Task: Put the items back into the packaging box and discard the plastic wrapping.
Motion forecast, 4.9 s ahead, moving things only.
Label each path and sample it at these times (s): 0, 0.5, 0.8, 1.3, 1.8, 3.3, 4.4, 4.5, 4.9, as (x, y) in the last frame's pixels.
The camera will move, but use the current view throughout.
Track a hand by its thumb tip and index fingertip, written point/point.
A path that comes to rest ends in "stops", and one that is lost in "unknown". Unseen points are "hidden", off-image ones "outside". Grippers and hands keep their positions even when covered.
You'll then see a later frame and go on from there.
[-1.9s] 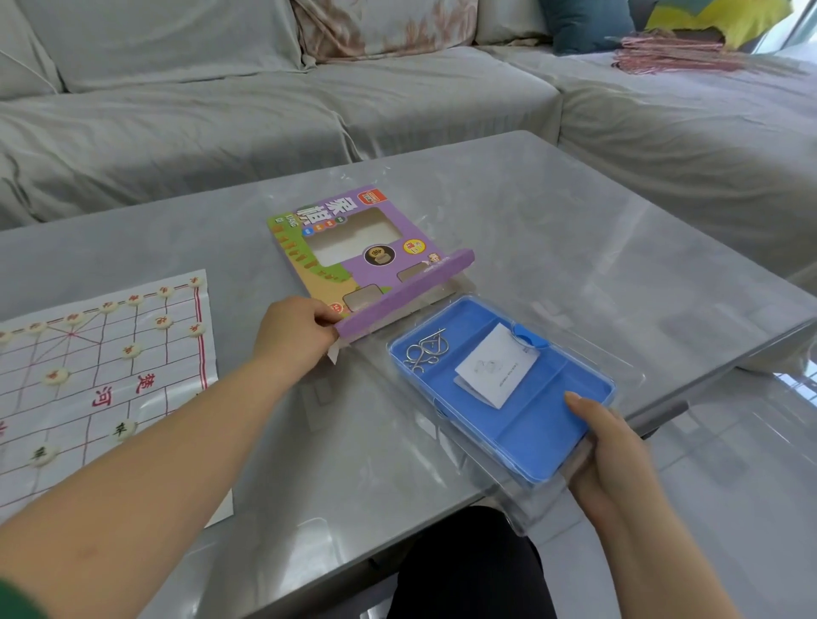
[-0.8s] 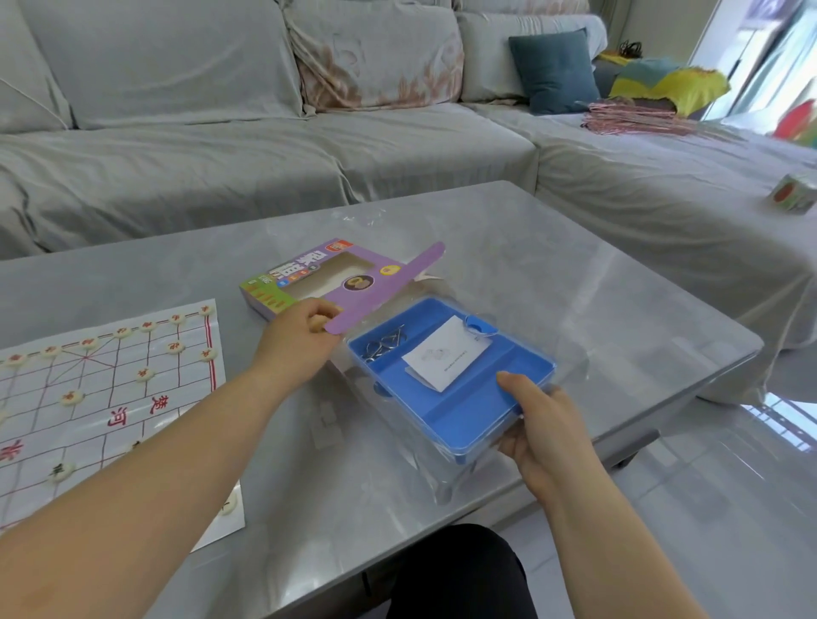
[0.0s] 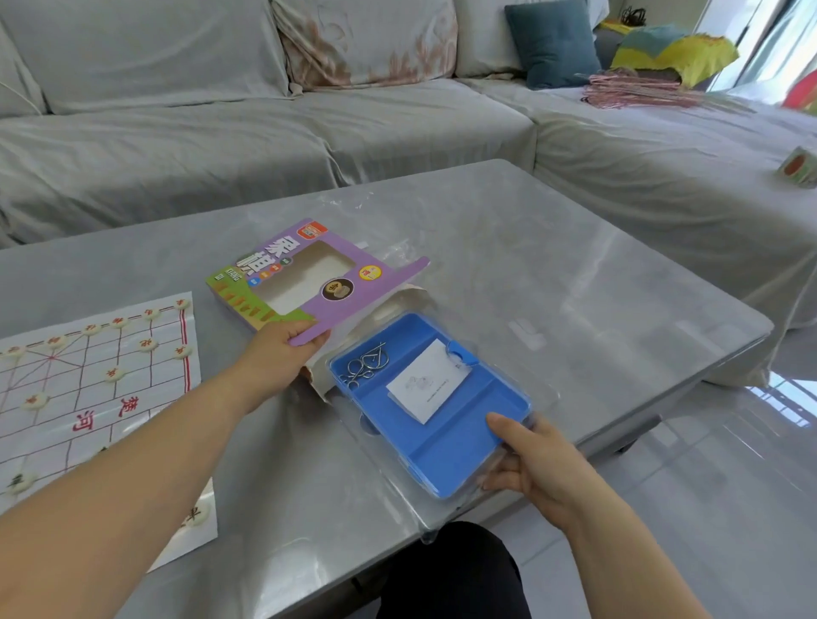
purple chess packaging box: (310, 283) (340, 291) (381, 306) (369, 307) (365, 294) (370, 258) stops
blue plastic case in clear tray: (429, 402) (422, 378) (401, 344) (386, 333) (373, 316) (372, 169) hidden hidden hidden
left hand: (326, 322)/(338, 310) (352, 332)/(365, 322) (372, 336)/(388, 333) (349, 315)/(360, 294) (303, 268)/(317, 276) (284, 148)/(217, 92) (269, 141)/(253, 80) (258, 130)/(267, 99) (259, 113)/(273, 107)
right hand: (477, 415)/(476, 412) (463, 381)/(460, 378) (437, 346)/(435, 355) (443, 352)/(467, 355) (422, 308)/(448, 275) (446, 144)/(472, 144) (436, 126)/(431, 85) (437, 130)/(430, 87) (441, 143)/(427, 121)

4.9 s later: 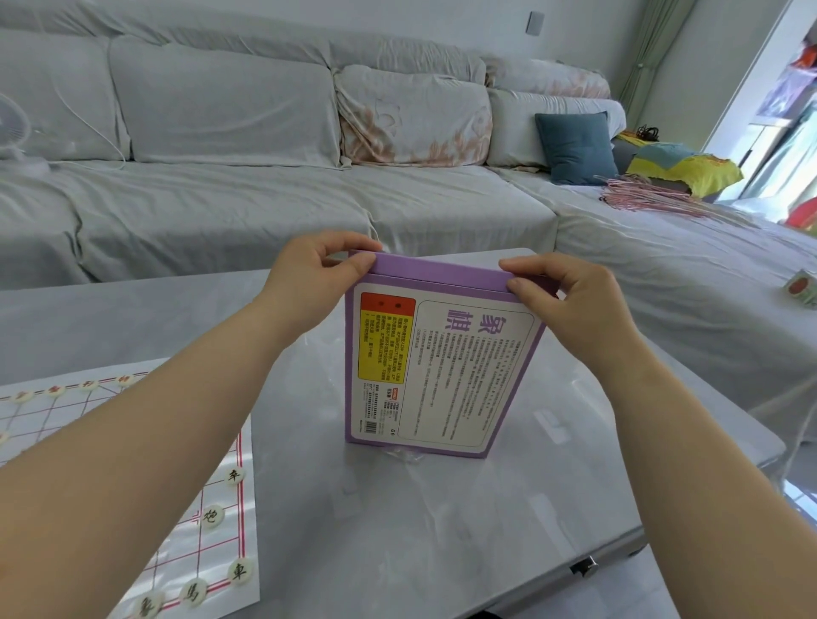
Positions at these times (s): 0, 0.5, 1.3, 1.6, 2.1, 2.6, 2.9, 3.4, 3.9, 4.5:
purple chess packaging box: (437, 360) (435, 364) (430, 364) (425, 371) (479, 524) (446, 511) (473, 476) (515, 467) (562, 447) (537, 333)
blue plastic case in clear tray: hidden hidden hidden hidden hidden (448, 490) (472, 454) (510, 446) (562, 428) (539, 324)
clear plastic wrapping: (403, 454) (403, 454) (403, 454) (403, 454) (403, 454) (403, 454) (403, 454) (417, 331) (414, 341) (416, 351)
left hand: (371, 242)/(385, 242) (384, 274)/(374, 266) (387, 274)/(388, 239) (388, 316)/(383, 266) (407, 565)/(397, 479) (372, 545)/(371, 518) (334, 444)/(348, 437) (410, 370)/(411, 356) (394, 375)/(400, 363) (405, 391)/(390, 362)
right hand: (507, 277)/(496, 258) (506, 284)/(502, 280) (440, 318)/(439, 284) (462, 320)/(467, 284) (583, 464)/(538, 485) (532, 556)/(519, 525) (559, 517)/(545, 485) (629, 536)/(572, 479) (662, 483)/(640, 465) (584, 365)/(582, 355)

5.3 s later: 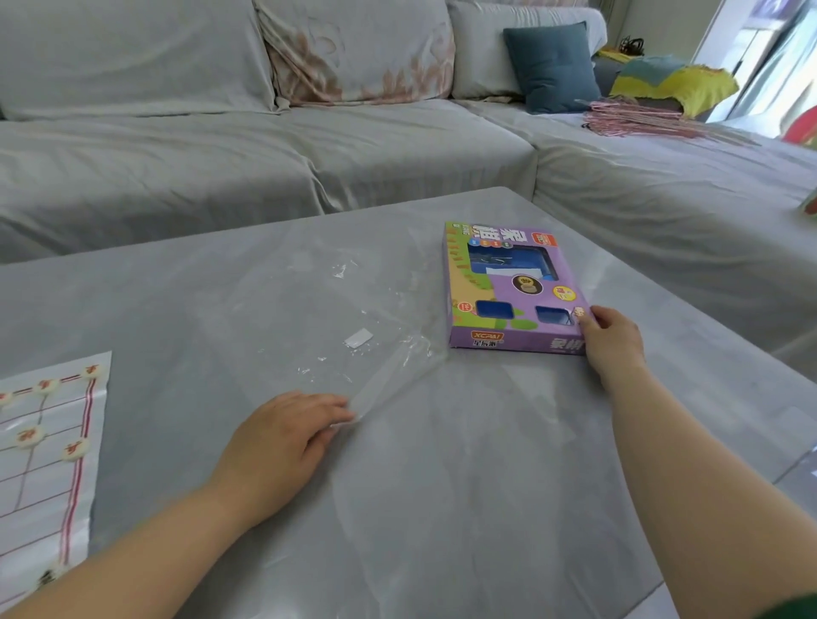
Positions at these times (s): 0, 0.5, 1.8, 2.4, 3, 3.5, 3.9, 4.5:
purple chess packaging box: (513, 285) (492, 292) (492, 292) (492, 292) (492, 292) (492, 292) hidden hidden
blue plastic case in clear tray: (512, 272) (489, 277) (489, 277) (489, 277) (489, 277) (489, 277) hidden hidden
clear plastic wrapping: (342, 334) (263, 367) outside hidden hidden hidden hidden hidden
left hand: (333, 422)/(357, 421) (273, 436)/(304, 434) (228, 594)/(224, 510) (252, 591)/(232, 508) (136, 597)/(252, 609) unknown
right hand: (579, 307)/(578, 308) (569, 299)/(593, 264) (415, 540)/(422, 484) outside/(224, 552) outside/(169, 564) unknown

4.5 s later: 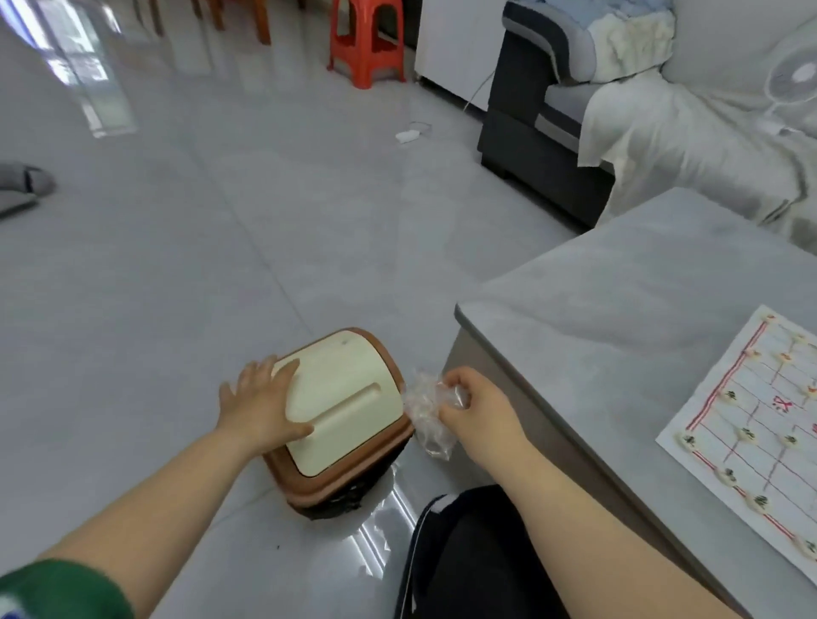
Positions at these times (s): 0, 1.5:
clear plastic wrapping: (431, 411) (324, 455)
cream trash can swing lid: (334, 402) (315, 372)
left hand: (316, 420)/(295, 351) (290, 380)/(269, 343)
right hand: (443, 399)/(437, 381) (329, 443)/(345, 444)

